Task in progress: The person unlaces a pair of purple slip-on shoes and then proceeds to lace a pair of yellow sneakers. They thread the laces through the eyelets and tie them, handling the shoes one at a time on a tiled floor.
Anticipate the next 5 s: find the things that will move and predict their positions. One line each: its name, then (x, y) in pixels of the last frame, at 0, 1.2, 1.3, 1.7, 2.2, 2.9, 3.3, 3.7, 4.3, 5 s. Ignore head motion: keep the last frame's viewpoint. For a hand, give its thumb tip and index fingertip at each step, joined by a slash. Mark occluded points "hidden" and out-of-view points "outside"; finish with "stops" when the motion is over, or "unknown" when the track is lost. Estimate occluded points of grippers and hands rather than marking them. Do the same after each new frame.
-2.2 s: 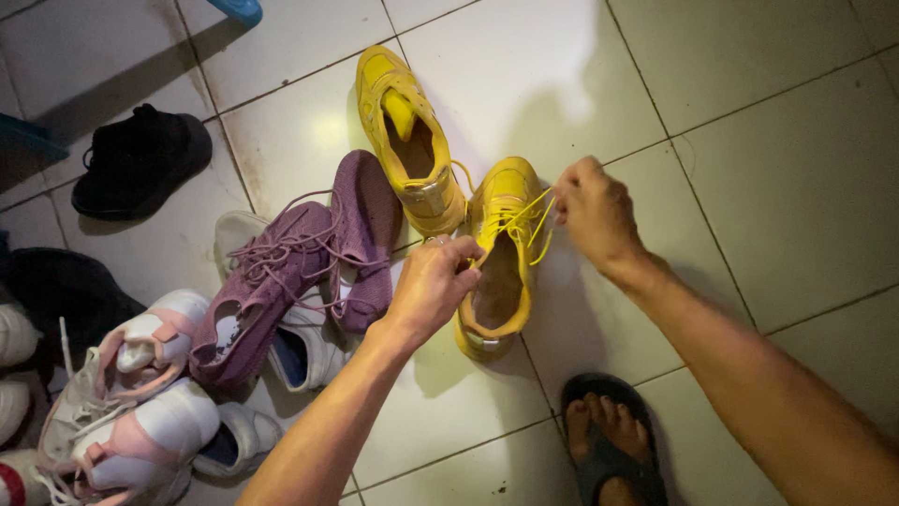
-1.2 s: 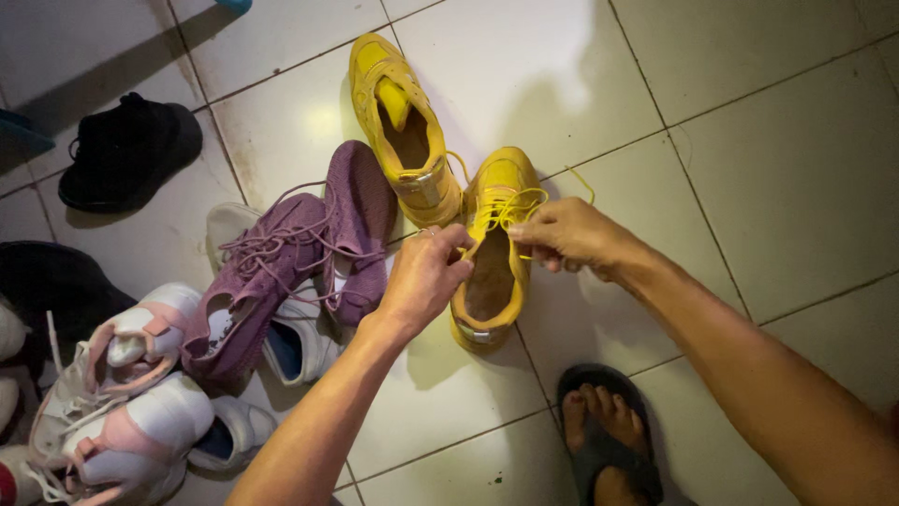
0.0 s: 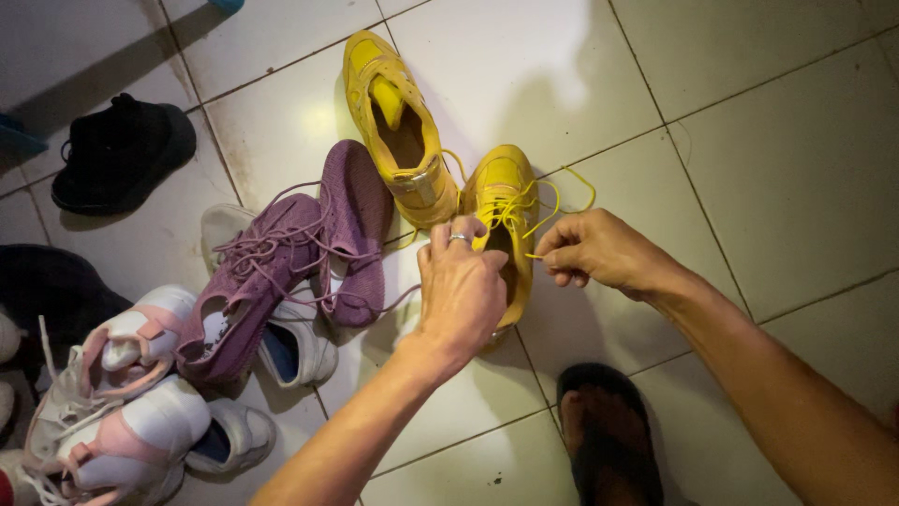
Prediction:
left hand: (492, 278)/(504, 258) (499, 281)/(512, 256) (502, 271)/(510, 251) (511, 259)/(517, 253) (507, 250)/(504, 249) (503, 247)/(491, 223) (499, 264)/(501, 253) (504, 274)/(500, 265) (496, 263)/(499, 254) (486, 275)/(501, 253)
right hand: (548, 258)/(543, 259) (545, 241)/(551, 243) (546, 247)/(548, 253) (543, 254)/(539, 266) (540, 256)/(538, 265) (523, 255)/(524, 256) (525, 256)/(537, 256) (522, 261)/(532, 268) (517, 258)/(529, 264) (522, 251)/(524, 240)

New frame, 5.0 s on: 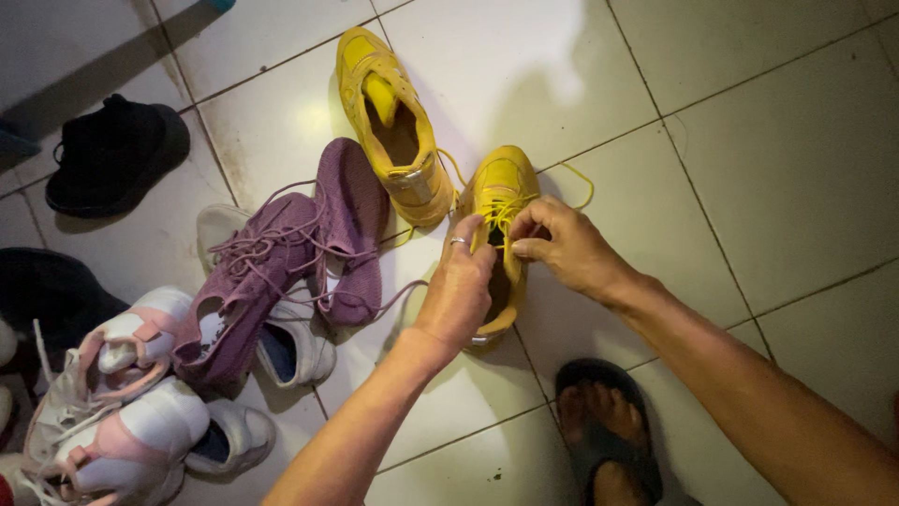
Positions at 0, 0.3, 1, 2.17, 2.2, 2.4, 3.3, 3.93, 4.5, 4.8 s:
yellow sneaker: (494, 245) (495, 245) (486, 249) (482, 254) stops
yellow shoelace: (506, 212) (506, 212) (498, 222) (487, 230) (486, 230) (491, 232) (497, 230) stops
left hand: (481, 273)/(494, 251) (501, 263)/(499, 259) (491, 268)/(482, 275) (465, 265)/(456, 246) (466, 264)/(455, 246) (466, 264)/(455, 246) (466, 266)/(477, 245) stops
right hand: (515, 249)/(517, 238) (521, 244)/(526, 243) (545, 214)/(544, 204) (499, 266)/(509, 266) (501, 273)/(508, 272) (527, 310)/(513, 301) (516, 202)/(512, 214) (590, 178)/(593, 161) (515, 243)/(521, 236) (540, 230)/(536, 235)

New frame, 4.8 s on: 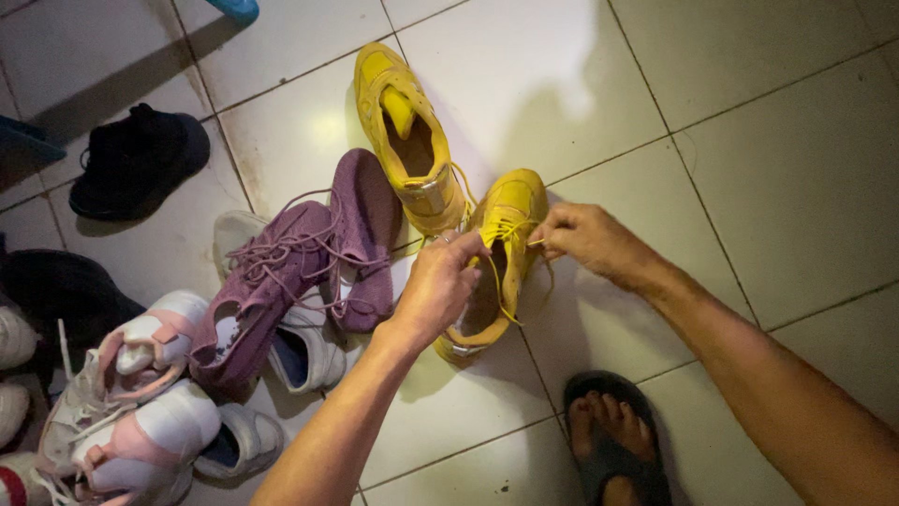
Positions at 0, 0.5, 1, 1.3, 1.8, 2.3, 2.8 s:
yellow shoelace: (511, 236) (489, 242) (480, 245) (503, 233) (496, 229) (485, 249) (499, 222)
right hand: (550, 240)/(546, 244) (496, 243)/(488, 235) (495, 237)/(494, 230) (526, 214)/(527, 205) (518, 201)/(513, 198) (491, 246)/(488, 240) (521, 199)/(505, 182)

